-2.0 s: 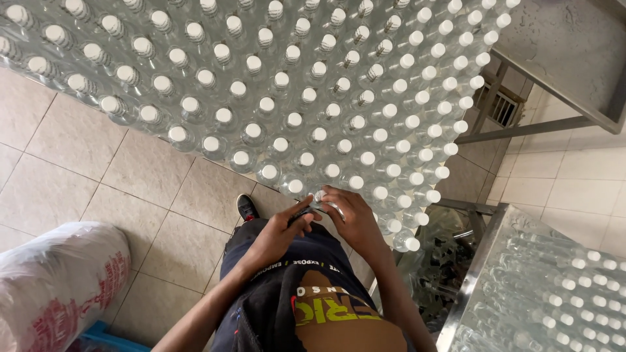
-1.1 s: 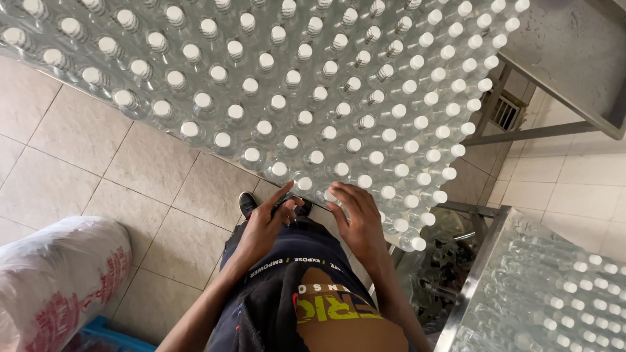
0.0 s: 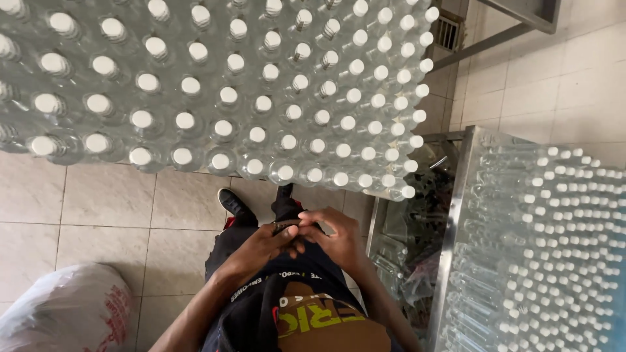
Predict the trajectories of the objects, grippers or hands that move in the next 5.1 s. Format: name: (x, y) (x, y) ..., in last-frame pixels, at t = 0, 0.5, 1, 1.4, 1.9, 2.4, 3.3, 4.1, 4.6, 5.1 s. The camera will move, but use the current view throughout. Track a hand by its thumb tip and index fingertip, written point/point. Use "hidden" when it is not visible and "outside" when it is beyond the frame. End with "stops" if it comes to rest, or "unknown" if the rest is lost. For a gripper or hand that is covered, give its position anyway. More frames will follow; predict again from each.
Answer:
bunch of black-printed cap seals: (287, 228) (303, 215) (319, 209) (334, 210) (331, 217) (322, 216) (318, 212) (326, 204) stops
clear cap seal: (299, 221) (345, 176) (343, 181) (341, 185) (336, 183) hidden hidden hidden hidden hidden
clear cap seal: hidden hidden hidden hidden hidden (333, 210) (341, 152) stops
left hand: (295, 226)/(311, 229) (308, 209)/(318, 200) (321, 201)/(325, 186) (333, 206)/(331, 187) (325, 210)/(330, 191) (332, 210)/(342, 204) (312, 200)/(332, 193) (323, 192)/(339, 183) (330, 192)/(345, 184) (328, 196)/(342, 186)
right hand: (299, 228)/(300, 212) (346, 171)/(342, 164) (345, 187)/(347, 178) (346, 192)/(340, 176) (340, 190)/(331, 177) (337, 219)/(334, 208) (342, 152)/(334, 144) (342, 163)/(335, 150) (340, 162)/(335, 148) (341, 164)/(336, 145)

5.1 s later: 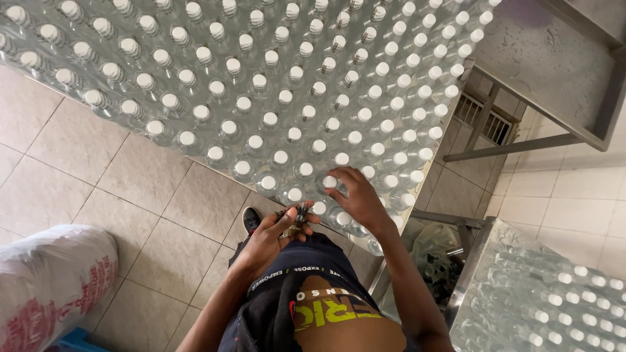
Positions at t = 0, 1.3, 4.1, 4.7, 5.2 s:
bunch of black-printed cap seals: (293, 221) (294, 217) hidden (353, 228) (328, 223)
clear cap seal: hidden hidden hidden (373, 126) (357, 135)
left hand: (294, 208)/(315, 207) (293, 203)/(310, 195) (370, 214)/(379, 216) (354, 223)/(369, 216) (327, 218)/(347, 211)
right hand: (325, 191)/(327, 173) (344, 151)/(337, 142) (379, 213)/(375, 207) (377, 129)/(371, 123) (360, 144)/(360, 137)

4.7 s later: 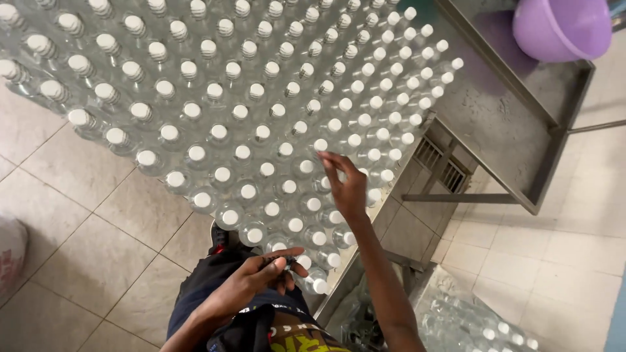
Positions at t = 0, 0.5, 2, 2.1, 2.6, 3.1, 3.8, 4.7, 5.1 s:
bunch of black-printed cap seals: (282, 264) (256, 255) (360, 313) (367, 304) (384, 227) (392, 226) (400, 251) (400, 234) (407, 205)
clear cap seal: (322, 159) (307, 165) hidden hidden hidden hidden hidden hidden hidden
clear cap seal: hidden hidden (372, 309) (377, 297) (350, 159) (324, 142) (321, 143) hidden hidden
clear cap seal: hidden hidden hidden hidden hidden hidden hidden (406, 224) (391, 169)
left hand: (283, 259)/(303, 252) (254, 250)/(280, 244) (369, 305)/(380, 306) (376, 297)/(386, 300) (381, 225)/(374, 204) (386, 224)/(378, 203) (397, 249)/(390, 225) (400, 227)/(403, 215) (407, 200)/(398, 182)
right hand: (325, 164)/(321, 156) (309, 175)/(311, 167) (375, 310)/(374, 307) (379, 299)/(379, 295) (351, 161)/(344, 158) (328, 143)/(321, 137) (325, 148)/(309, 136) (409, 228)/(400, 223) (391, 167)/(386, 168)

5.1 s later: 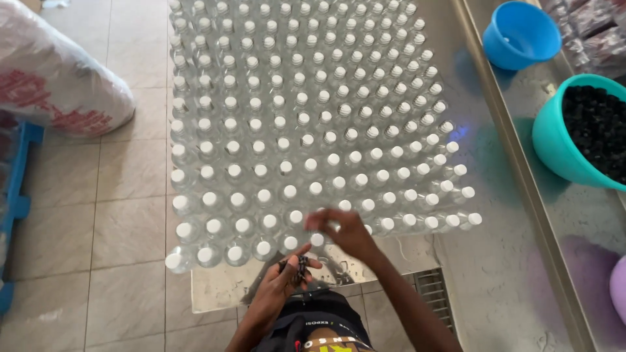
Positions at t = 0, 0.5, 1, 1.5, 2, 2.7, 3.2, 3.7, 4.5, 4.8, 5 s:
bunch of black-printed cap seals: (295, 268) (312, 269) (309, 273) (293, 286) (279, 291) (302, 295) (322, 310) (316, 289) (309, 275) stops
clear cap seal: (310, 225) (311, 162) (310, 163) (309, 165) hidden hidden hidden hidden hidden hidden hidden
clear cap seal: hidden hidden hidden hidden hidden hidden hidden (328, 279) (333, 156) stops
left hand: (295, 258)/(312, 248) (307, 258)/(318, 246) (304, 262)/(314, 249) (288, 275)/(303, 263) (277, 278)/(294, 267) (303, 284)/(322, 280) (325, 307)/(340, 305) (321, 285)/(337, 279) (304, 267)/(317, 253) stops
right hand: (312, 223)/(307, 220) (311, 163)/(309, 156) (311, 172)/(304, 158) (308, 174)/(305, 159) (377, 226)/(376, 227) (442, 284)/(453, 278) (330, 313)/(331, 301) (331, 283)/(329, 270) (333, 157)/(328, 148) (335, 165)/(335, 159) (333, 170)/(327, 149)

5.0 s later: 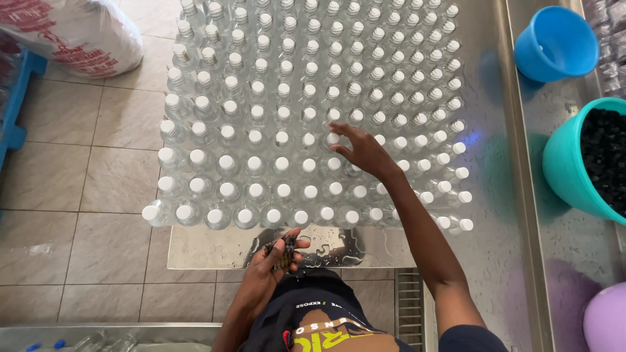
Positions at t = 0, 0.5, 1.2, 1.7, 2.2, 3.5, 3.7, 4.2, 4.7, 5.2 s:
bunch of black-printed cap seals: (284, 252) (274, 255) (291, 248) (308, 249) (297, 249) (295, 251) (300, 250) (322, 248) (324, 246) (308, 242)
clear cap seal: (334, 139) (309, 140) hidden hidden hidden hidden hidden hidden hidden hidden
clear cap seal: hidden hidden (299, 237) (336, 191) (356, 133) (358, 141) (358, 139) hidden hidden hidden
clear cap seal: hidden hidden hidden hidden hidden hidden hidden (329, 233) (364, 173) (382, 138)
left hand: (281, 241)/(298, 230) (270, 245)/(288, 233) (295, 239)/(310, 239) (307, 238)/(322, 231) (297, 236)/(310, 228) (296, 237)/(310, 229) (301, 236)/(315, 228) (324, 235)/(339, 240) (326, 231)/(338, 226) (307, 229)/(320, 224)
right hand: (331, 149)/(329, 126) (312, 148)/(307, 127) (299, 242)/(298, 231) (338, 196)/(336, 186) (360, 134)/(357, 128) (355, 148)/(354, 131) (357, 150)/(358, 131) (328, 240)/(331, 229) (367, 176)/(365, 169) (383, 138)/(381, 133)

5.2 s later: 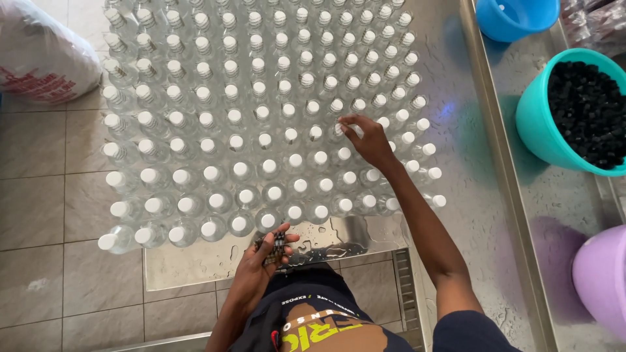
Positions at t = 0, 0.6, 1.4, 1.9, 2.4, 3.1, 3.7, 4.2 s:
bunch of black-printed cap seals: (275, 246) (265, 251) (298, 247) (302, 242) (293, 240) (288, 240) (278, 256) (291, 272)
clear cap seal: hidden hidden (302, 230) (331, 183) (361, 120) (362, 127) hidden hidden
clear cap seal: hidden hidden hidden hidden hidden hidden (284, 247) (300, 269)
left hand: (270, 234)/(287, 225) (263, 237)/(280, 229) (299, 233)/(314, 237) (301, 226)/(317, 222) (289, 225)/(306, 219) (284, 228)/(300, 221) (275, 244)/(295, 239) (294, 268)/(308, 272)
right hand: (341, 127)/(339, 121) (338, 136)/(339, 116) (302, 237)/(299, 223) (336, 180)/(331, 179) (363, 117)/(357, 114) (358, 134)/(355, 118) (290, 252)/(287, 235) (299, 272)/(299, 267)

